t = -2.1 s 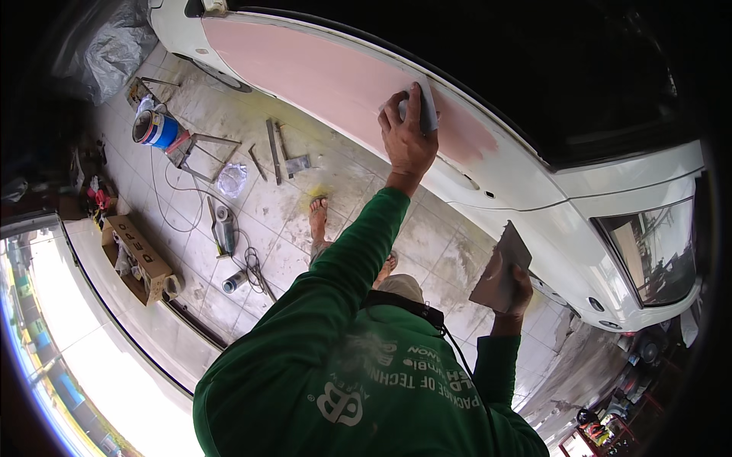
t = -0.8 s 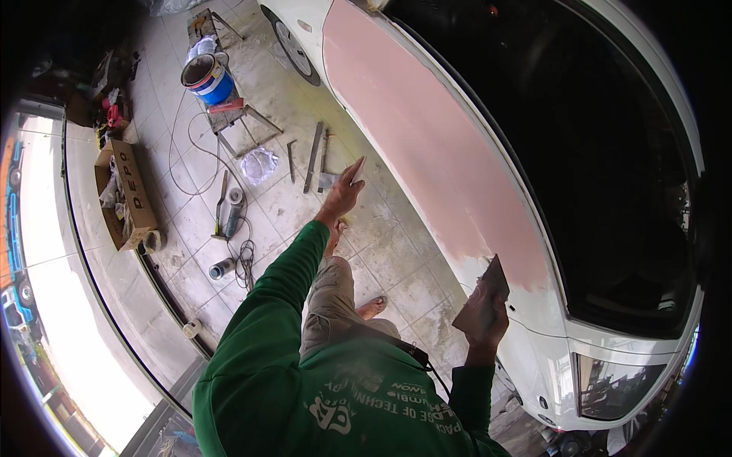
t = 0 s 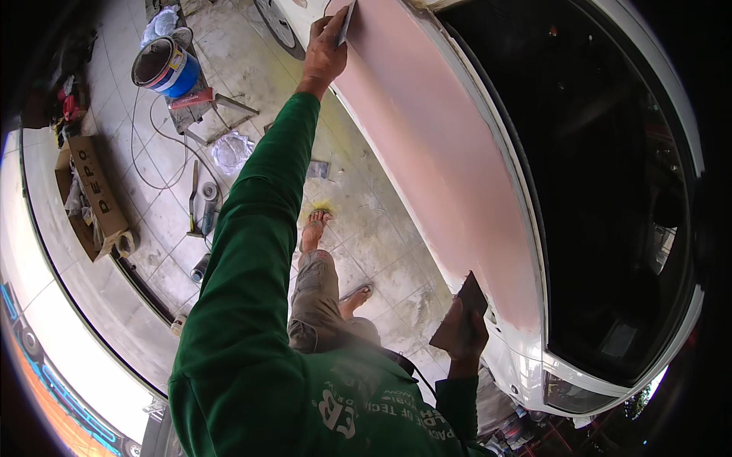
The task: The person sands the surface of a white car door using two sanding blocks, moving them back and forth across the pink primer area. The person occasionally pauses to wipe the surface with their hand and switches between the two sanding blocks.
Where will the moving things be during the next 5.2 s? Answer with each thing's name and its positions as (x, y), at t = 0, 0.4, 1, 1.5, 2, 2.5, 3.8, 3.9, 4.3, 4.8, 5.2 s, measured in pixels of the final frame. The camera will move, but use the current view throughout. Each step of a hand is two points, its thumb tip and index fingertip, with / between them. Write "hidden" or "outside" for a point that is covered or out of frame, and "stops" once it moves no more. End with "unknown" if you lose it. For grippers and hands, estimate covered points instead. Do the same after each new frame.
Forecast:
small gray metal putty spreader: (345, 23) (435, 156) (489, 297) (500, 343) (455, 372) (331, 163) (483, 240) (489, 251) (505, 318) (486, 355) (521, 342)
large gray metal putty spreader: (460, 316) (465, 336) (474, 383) (478, 389) (476, 372) (480, 337) (495, 358) (496, 362) (502, 378) (515, 373) (525, 375)
left hand: (343, 39)/(347, 8) (421, 166)/(446, 141) (481, 298)/(507, 295) (486, 343)/(511, 339) (444, 370)/(464, 369) (326, 158)/(321, 146) (489, 241)/(487, 218) (493, 253)/(491, 231) (509, 319)/(513, 302) (475, 358)/(487, 351) (520, 346)/(530, 331)
right hand: (478, 315)/(465, 296) (482, 335)/(473, 316) (484, 385)/(483, 369) (488, 391)/(487, 376) (488, 374)/(484, 359) (497, 337)/(490, 315) (507, 364)/(503, 340) (508, 367)/(504, 346) (512, 383)/(511, 365) (527, 375)/(526, 359) (544, 384)/(541, 364)

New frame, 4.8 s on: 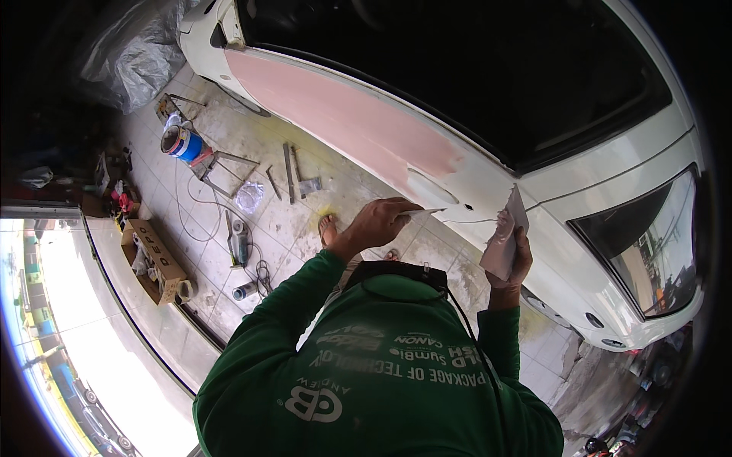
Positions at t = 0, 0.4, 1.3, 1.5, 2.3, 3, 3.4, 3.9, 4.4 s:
small gray metal putty spreader: (423, 213) (422, 158) (274, 171) (234, 165) (253, 156) (298, 181) (314, 176) (251, 107) (252, 84)
large gray metal putty spreader: (504, 234) (511, 222) (310, 158) (286, 151) (287, 163) (332, 175) (330, 181) (444, 191) (448, 190)
left hand: (408, 219)/(420, 205) (421, 160)/(420, 139) (269, 191)/(275, 165) (225, 179)/(234, 162) (256, 171)/(259, 156) (299, 187)/(300, 179) (311, 181)/(317, 179) (249, 108)/(248, 102) (255, 92)/(247, 84)
right hand: (523, 227)/(508, 209) (548, 217)/(523, 194) (332, 147)/(309, 139) (287, 150)/(292, 135) (293, 155)/(291, 150) (336, 176)/(335, 168) (330, 181)/(338, 173) (447, 195)/(454, 191) (450, 191)/(458, 184)

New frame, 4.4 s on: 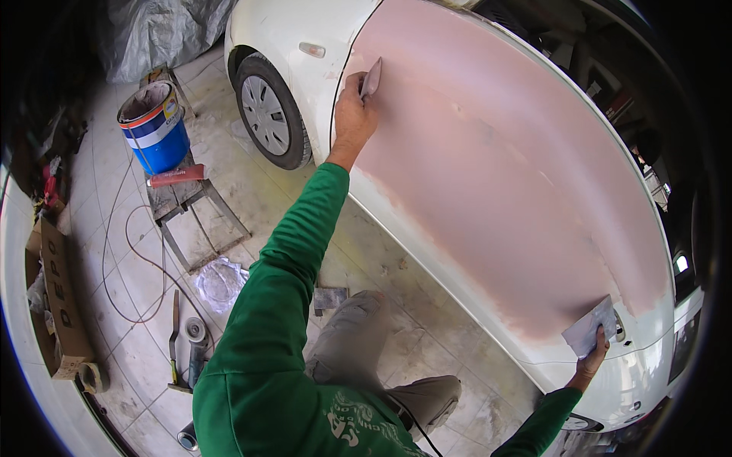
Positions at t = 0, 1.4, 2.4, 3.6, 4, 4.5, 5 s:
small gray metal putty spreader: (372, 80) (505, 166) (528, 362) (621, 273) (635, 297) (621, 269) (606, 257)
large gray metal putty spreader: (590, 327) (584, 325) (515, 348) (574, 327) (576, 333) (574, 330) (572, 328)
left hand: (368, 96)/(362, 74) (500, 192)/(498, 153) (515, 388)/(533, 342) (591, 285)/(609, 288) (612, 301)/(625, 308) (594, 282)/(611, 287) (575, 275)/(599, 276)
right hand: (602, 328)/(599, 319) (596, 328)/(595, 320) (527, 350)/(519, 337) (579, 326)/(577, 333) stops

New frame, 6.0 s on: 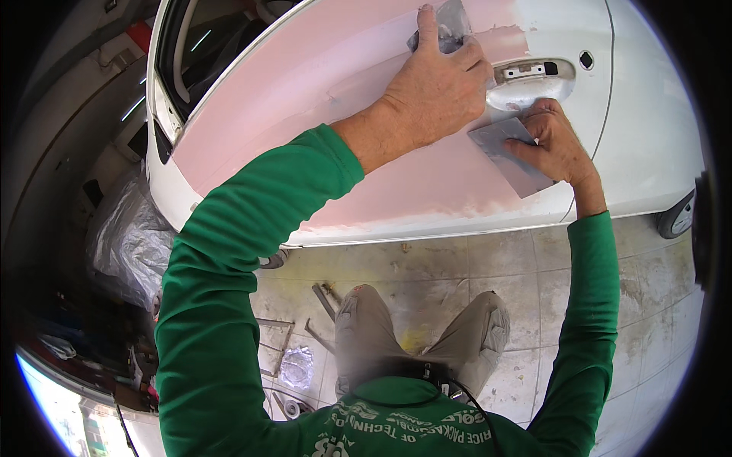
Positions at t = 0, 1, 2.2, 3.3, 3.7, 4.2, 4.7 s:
small gray metal putty spreader: (451, 41) (253, 159) (331, 266) (209, 196) (209, 195) (223, 189) (258, 167)
large gray metal putty spreader: (514, 157) (542, 146) (356, 221) (554, 133) (560, 134) (562, 141) (541, 150)
left hand: (469, 82)/(468, 70) (267, 190)/(270, 167) (333, 292)/(335, 258) (216, 201)/(208, 196) (214, 199)/(207, 195) (235, 199)/(220, 191) (276, 181)/(249, 171)
right hand: (514, 145)/(531, 149) (547, 129)/(552, 129) (355, 212)/(362, 205) (551, 106)/(560, 106) (557, 106)/(569, 104) (567, 113)/(576, 111) (543, 130)/(538, 123)

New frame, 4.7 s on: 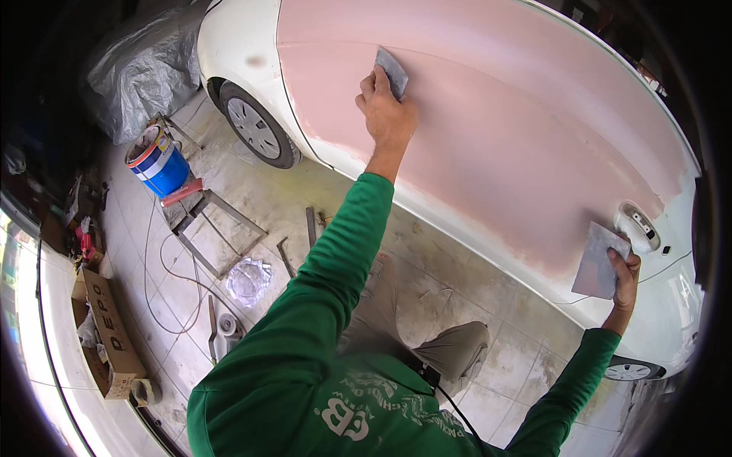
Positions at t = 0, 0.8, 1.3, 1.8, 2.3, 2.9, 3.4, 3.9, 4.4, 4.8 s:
small gray metal putty spreader: (391, 74) (562, 155) (620, 251) (359, 137) (271, 54) (357, 63) (486, 100) (597, 177) (638, 233) (563, 318)
large gray metal putty spreader: (600, 262) (614, 293) (596, 308) (621, 266) (624, 255) (620, 259) (613, 254) (624, 271) (631, 320) (576, 306)
left hand: (399, 102)/(376, 70) (559, 191)/(549, 143) (611, 281)/(620, 235) (366, 153)/(365, 129) (274, 64)/(273, 59) (372, 75)/(345, 62) (499, 130)/(471, 91) (599, 209)/(597, 165) (633, 260)/(642, 223) (551, 347)/(572, 307)
right hand: (613, 253)/(612, 246) (626, 290)/(623, 291) (615, 310)/(609, 295) (640, 268)/(632, 250) (643, 252)/(635, 239) (639, 257)/(632, 245) (634, 254)/(625, 240) (642, 273)/(637, 251) (645, 323)/(645, 302) (595, 310)/(592, 294)

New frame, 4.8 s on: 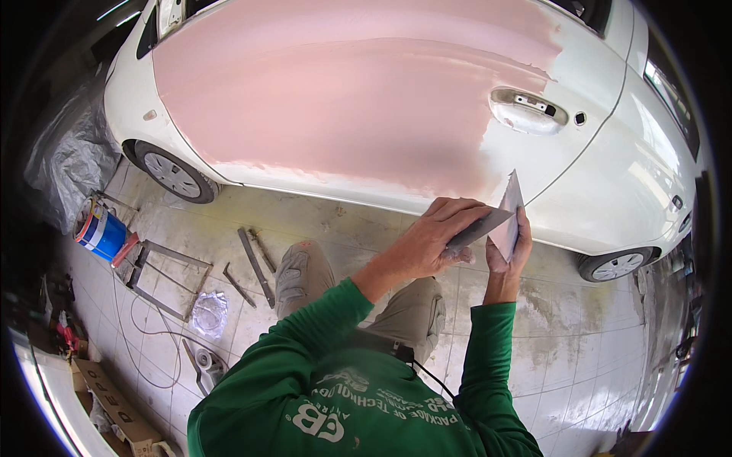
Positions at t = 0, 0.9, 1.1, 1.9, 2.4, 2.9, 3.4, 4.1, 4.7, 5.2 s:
small gray metal putty spreader: (478, 228) (170, 121) (186, 115) (486, 142) (399, 230) (573, 94) (317, 69) (162, 122) (162, 100) (230, 72)
large gray metal putty spreader: (507, 217) (561, 161) (559, 162) (549, 221) (500, 238) (471, 234) (467, 230) (389, 186) (430, 151) (608, 186)
left hand: (477, 263)/(485, 214) (174, 123)/(175, 122) (193, 118)/(192, 114) (496, 170)/(484, 129) (387, 237)/(403, 221) (571, 74)/(591, 95) unknown
right hand: (531, 214)/(519, 199) (574, 153)/(565, 140) (577, 156)/(567, 141) (567, 216)/(559, 198) (519, 232)/(509, 215) (499, 235)/(481, 217) (500, 231)/(484, 211) (398, 174)/(389, 162) (440, 127)/(432, 124) (626, 152)/(589, 156)

